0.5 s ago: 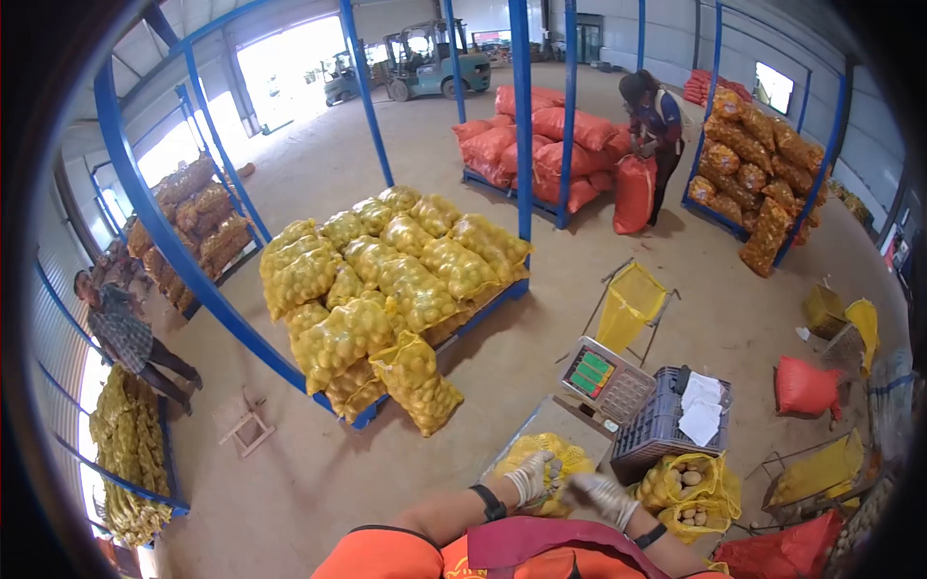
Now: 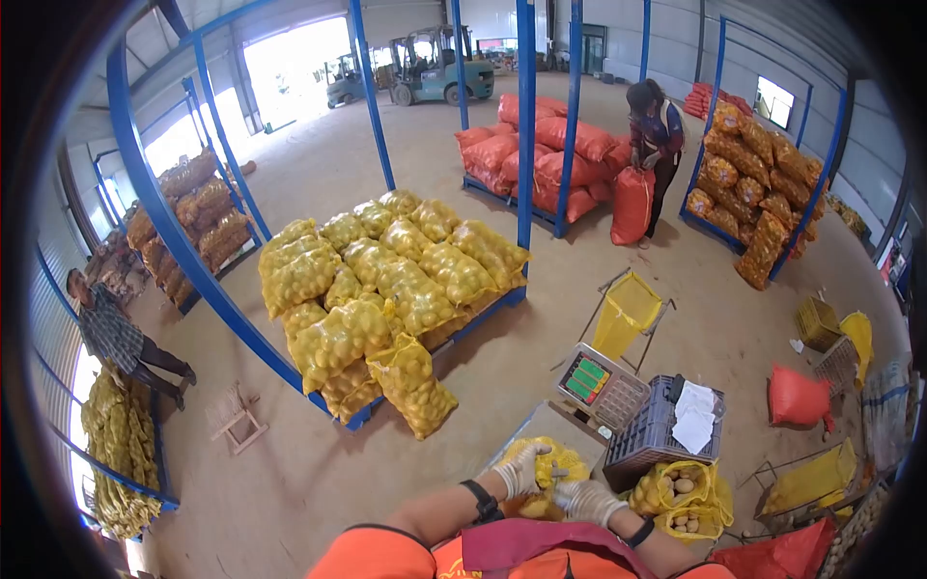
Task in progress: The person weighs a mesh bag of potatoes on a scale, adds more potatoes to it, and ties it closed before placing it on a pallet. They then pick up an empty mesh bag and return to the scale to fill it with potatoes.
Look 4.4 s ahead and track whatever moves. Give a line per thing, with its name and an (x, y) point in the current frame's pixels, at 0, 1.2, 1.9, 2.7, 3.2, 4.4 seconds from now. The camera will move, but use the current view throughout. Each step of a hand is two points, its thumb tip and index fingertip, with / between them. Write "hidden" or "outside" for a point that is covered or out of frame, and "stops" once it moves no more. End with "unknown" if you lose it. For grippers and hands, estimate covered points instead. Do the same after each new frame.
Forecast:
yellow mesh bag of potatoes: (545, 476) (537, 477) (541, 524) (270, 519) (184, 445) (298, 292)
left hand: (548, 449)/(557, 457) (476, 431)/(478, 437) (498, 482)/(511, 486) (236, 550)/(252, 539) (173, 490)/(188, 483) (268, 302)/(278, 313)
right hand: (561, 498)/(562, 495) (561, 506)/(557, 513) (551, 568)/(555, 570) (256, 502)/(259, 503) (168, 400)/(171, 406) (323, 260)/(330, 264)

